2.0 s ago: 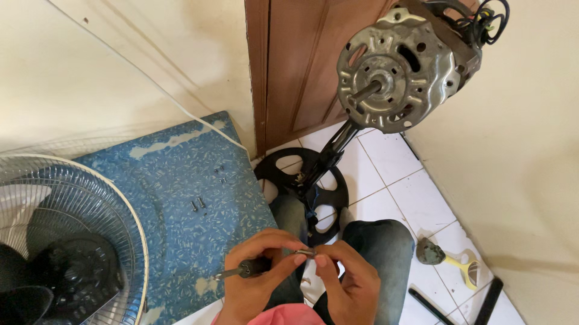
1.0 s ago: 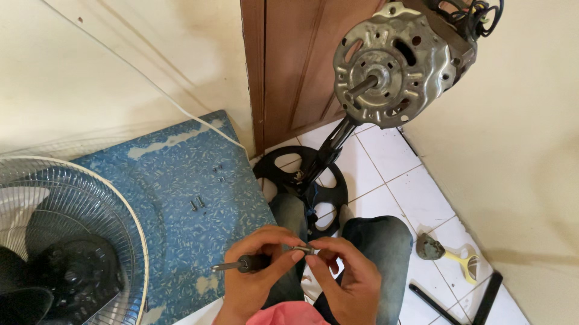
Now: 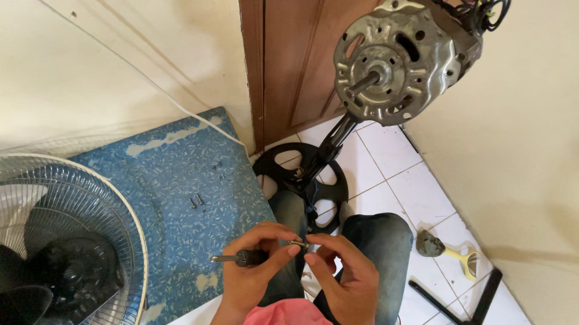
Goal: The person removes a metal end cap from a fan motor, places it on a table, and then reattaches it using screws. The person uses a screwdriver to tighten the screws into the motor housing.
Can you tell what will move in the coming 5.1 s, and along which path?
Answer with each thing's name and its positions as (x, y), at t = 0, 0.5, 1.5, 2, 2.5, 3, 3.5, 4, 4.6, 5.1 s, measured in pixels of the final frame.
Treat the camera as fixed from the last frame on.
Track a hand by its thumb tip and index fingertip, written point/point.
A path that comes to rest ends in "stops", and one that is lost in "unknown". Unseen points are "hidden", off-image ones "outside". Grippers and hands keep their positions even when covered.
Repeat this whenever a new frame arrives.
black-handled screwdriver: (242, 258) (219, 270) (193, 251) (187, 235) (191, 233) (190, 232) (178, 235) (231, 236) (291, 127) (346, 100)
small metal screw: (299, 244) (270, 251) (229, 230) (205, 195) (203, 191) (204, 192) (204, 201) stops
round metal motor end cap: (388, 69) (388, 69) (388, 69) (388, 69) (388, 69) (388, 69) (388, 69) (388, 69) (388, 69) (394, 81)
left hand: (294, 249)/(290, 238) (263, 258)/(261, 249) (203, 250)/(204, 246) (194, 233)/(189, 229) (198, 233)/(194, 227) (198, 233)/(194, 227) (186, 231)/(183, 226) (239, 231)/(240, 225) (319, 132)/(309, 137) (374, 95)/(351, 52)
right hand: (307, 258)/(312, 239) (278, 259)/(277, 249) (232, 242)/(236, 230) (208, 204)/(209, 196) (207, 198)/(206, 190) (210, 200)/(207, 190) (227, 216)/(227, 210) (282, 231)/(283, 226) (369, 186)/(374, 171) (392, 136)/(430, 121)

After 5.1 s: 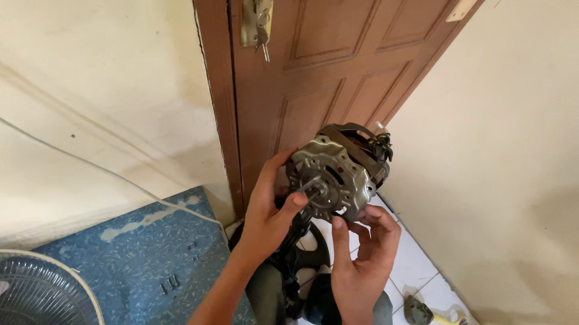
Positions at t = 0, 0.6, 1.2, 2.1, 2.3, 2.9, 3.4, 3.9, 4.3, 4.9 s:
black-handled screwdriver: (288, 197) (290, 226) (285, 226) (271, 251) (265, 269) (256, 317) (254, 317) (244, 308) (243, 312) (230, 320)
round metal motor end cap: (326, 183) (331, 184) (336, 190) (327, 209) (327, 234) (326, 286) (323, 289) (309, 299) (305, 301) (300, 299)
left hand: (310, 195)/(291, 151) (328, 243)/(288, 165) (323, 234)/(295, 163) (306, 248)/(281, 185) (298, 261)/(281, 208) (297, 300)/(282, 257) (294, 307)/(283, 270) (268, 300)/(266, 287) (264, 302)/(265, 297) (253, 303)/(260, 299)
right hand: (337, 223)/(368, 208) (356, 212)/(377, 194) (359, 219)/(384, 202) (356, 236)/(377, 218) (358, 255)/(379, 235) (363, 301)/(375, 276) (352, 303)/(366, 275) (339, 320)/(348, 312) (345, 320)/(342, 301) (340, 311)/(337, 295)

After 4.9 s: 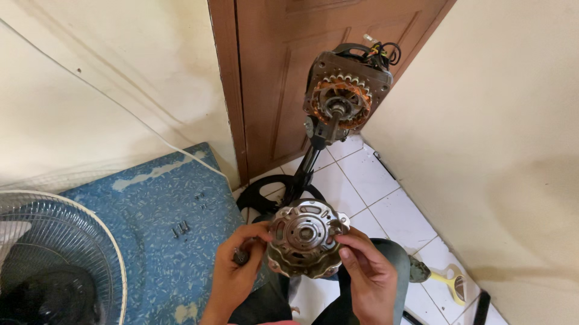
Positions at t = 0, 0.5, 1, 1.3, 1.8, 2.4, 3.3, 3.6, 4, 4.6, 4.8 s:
black-handled screwdriver: (241, 256) (233, 265) (209, 282) (178, 304) outside outside outside outside outside (136, 301) (192, 269)
round metal motor end cap: (306, 237) (297, 245) (281, 262) (260, 272) (179, 316) outside (69, 324) (70, 322) outside stops
left hand: (261, 243)/(268, 238) (257, 256)/(259, 242) (241, 272)/(238, 255) (221, 289)/(209, 270) outside outside outside outside outside (149, 292)/(147, 290) (203, 262)/(206, 264)
right hand: (342, 250)/(340, 237) (338, 253)/(332, 239) (322, 281)/(322, 253) (305, 280)/(303, 256) (237, 305)/(238, 277) outside/(118, 301) (104, 319)/(107, 291) (100, 320)/(100, 291) (114, 311)/(115, 282) (230, 281)/(235, 253) (276, 264)/(282, 240)

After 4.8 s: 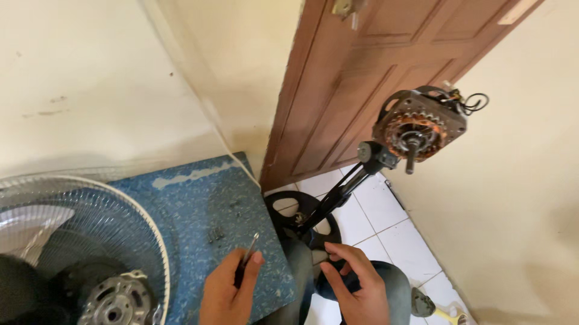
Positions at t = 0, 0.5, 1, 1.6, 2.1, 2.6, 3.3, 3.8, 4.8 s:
black-handled screwdriver: (244, 264) (334, 189) (365, 159) (365, 161) (359, 160) (363, 166) (357, 170) (358, 170) (345, 150)
left hand: (257, 257)/(256, 260) (358, 190)/(348, 189) (402, 186)/(379, 128) (403, 192)/(375, 130) (395, 193)/(364, 127) (392, 191)/(363, 129) (387, 190)/(367, 132) (388, 192)/(368, 135) (370, 151)/(366, 127)
right hand: (324, 267)/(330, 244) (383, 218)/(393, 201) (409, 174)/(425, 151) (407, 175)/(423, 154) (401, 169)/(428, 148) (401, 170)/(427, 150) (403, 174)/(430, 152) (401, 179)/(426, 155) (403, 174)/(432, 151)

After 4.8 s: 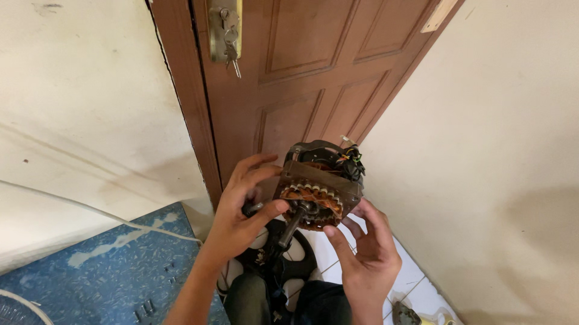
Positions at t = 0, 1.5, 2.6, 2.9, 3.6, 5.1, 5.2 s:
black-handled screwdriver: (251, 209) (271, 213) (270, 212) (270, 209) (261, 213) (264, 215) (266, 213)
left hand: (284, 205)/(278, 172) (300, 234)/(281, 153) (299, 213)/(286, 157) (300, 210)/(290, 163) (290, 214)/(275, 160) (290, 224)/(283, 180) (291, 217)/(283, 179)
right hand: (328, 230)/(359, 199) (334, 221)/(367, 199) (339, 221)/(360, 175) (337, 218)/(365, 181) (335, 216)/(362, 181) (329, 231)/(359, 187) (333, 222)/(357, 185)

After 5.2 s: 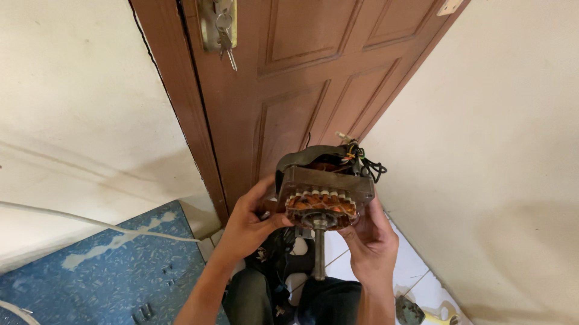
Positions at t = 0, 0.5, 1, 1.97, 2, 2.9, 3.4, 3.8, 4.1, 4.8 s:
black-handled screwdriver: (265, 213) (263, 215) (257, 242) outside outside outside outside outside outside outside
left hand: (292, 217)/(282, 176) (291, 216)/(282, 180) (273, 235)/(277, 219) outside/(188, 313) outside/(184, 316) outside outside outside outside outside/(248, 308)
right hand: (336, 222)/(361, 183) (336, 223)/(363, 187) (335, 251)/(355, 217) outside outside outside outside outside outside outside/(306, 305)

